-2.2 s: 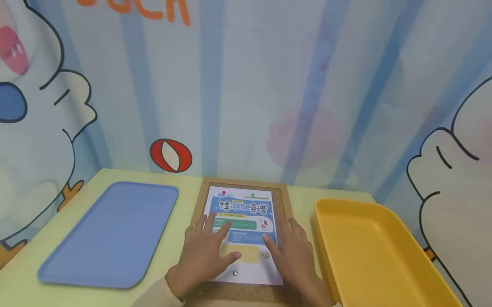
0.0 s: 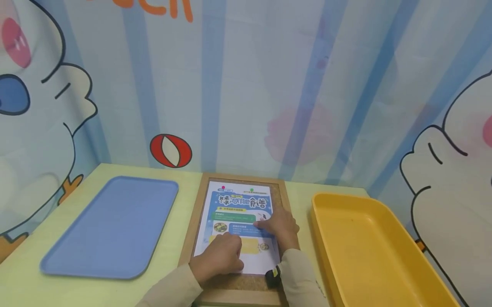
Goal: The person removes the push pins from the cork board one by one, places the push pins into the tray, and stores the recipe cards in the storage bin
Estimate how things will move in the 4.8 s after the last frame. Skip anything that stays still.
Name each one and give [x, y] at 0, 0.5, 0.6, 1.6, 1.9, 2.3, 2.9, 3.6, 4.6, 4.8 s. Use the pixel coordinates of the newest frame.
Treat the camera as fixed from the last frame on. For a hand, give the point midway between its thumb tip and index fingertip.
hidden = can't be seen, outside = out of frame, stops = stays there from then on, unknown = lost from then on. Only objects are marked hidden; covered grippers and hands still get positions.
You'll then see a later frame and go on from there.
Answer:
silver push pin: hidden hidden hidden [233, 241] [219, 235] [181, 221] [146, 219] [130, 219] hidden hidden
left hand: [236, 256] [239, 253] [239, 250] [231, 225] [216, 216] [181, 206] [151, 205] [138, 211] [143, 214] [141, 210]

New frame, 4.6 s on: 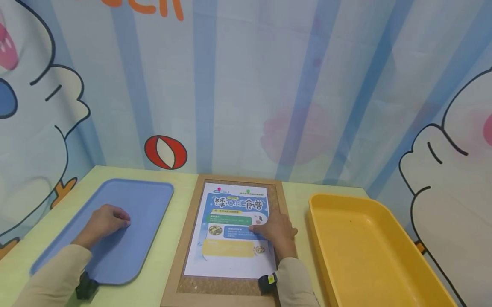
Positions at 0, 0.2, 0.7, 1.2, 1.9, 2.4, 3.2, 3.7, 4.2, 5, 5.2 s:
left hand: [137, 217] [135, 212] [181, 194] [233, 190] [246, 190] [250, 188] stops

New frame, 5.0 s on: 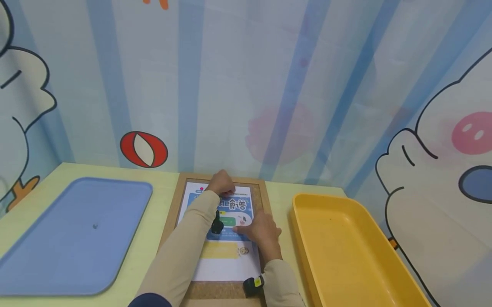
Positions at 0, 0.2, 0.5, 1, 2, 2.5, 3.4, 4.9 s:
green push pin: hidden hidden [232, 189] [232, 189] [231, 195] [230, 204] [220, 214] [162, 222]
left hand: [233, 188] [234, 188] [234, 180] [233, 176] [232, 183] [231, 191] [221, 200] [168, 208]

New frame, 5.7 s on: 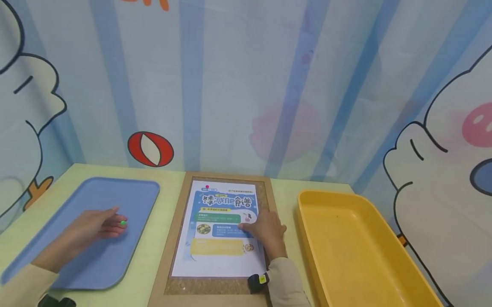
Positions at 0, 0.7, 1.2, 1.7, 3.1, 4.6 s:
green push pin: [123, 223] [100, 224] [98, 226] hidden [101, 226] [100, 229]
left hand: [131, 210] [113, 217] [108, 219] [111, 217] [108, 217] [195, 192]

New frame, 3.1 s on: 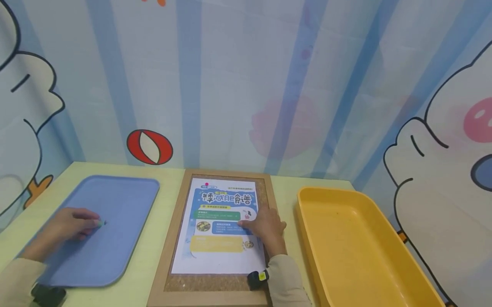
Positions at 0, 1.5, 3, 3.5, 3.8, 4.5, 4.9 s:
left hand: [108, 215] [195, 190] [210, 183] stops

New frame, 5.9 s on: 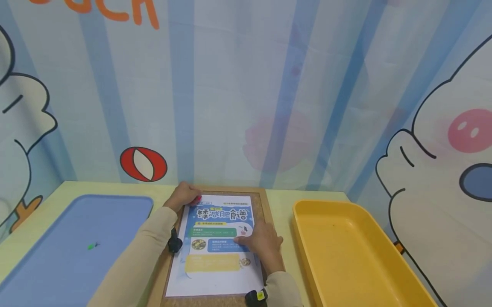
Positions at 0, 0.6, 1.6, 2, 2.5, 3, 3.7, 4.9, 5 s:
pink push pin: [198, 198] [196, 201] [154, 228] [137, 238] [111, 244] [87, 244] [75, 248] hidden hidden
left hand: [203, 193] [199, 192] [161, 216] [145, 224] [121, 229] [99, 232] [88, 238] [94, 239] unknown

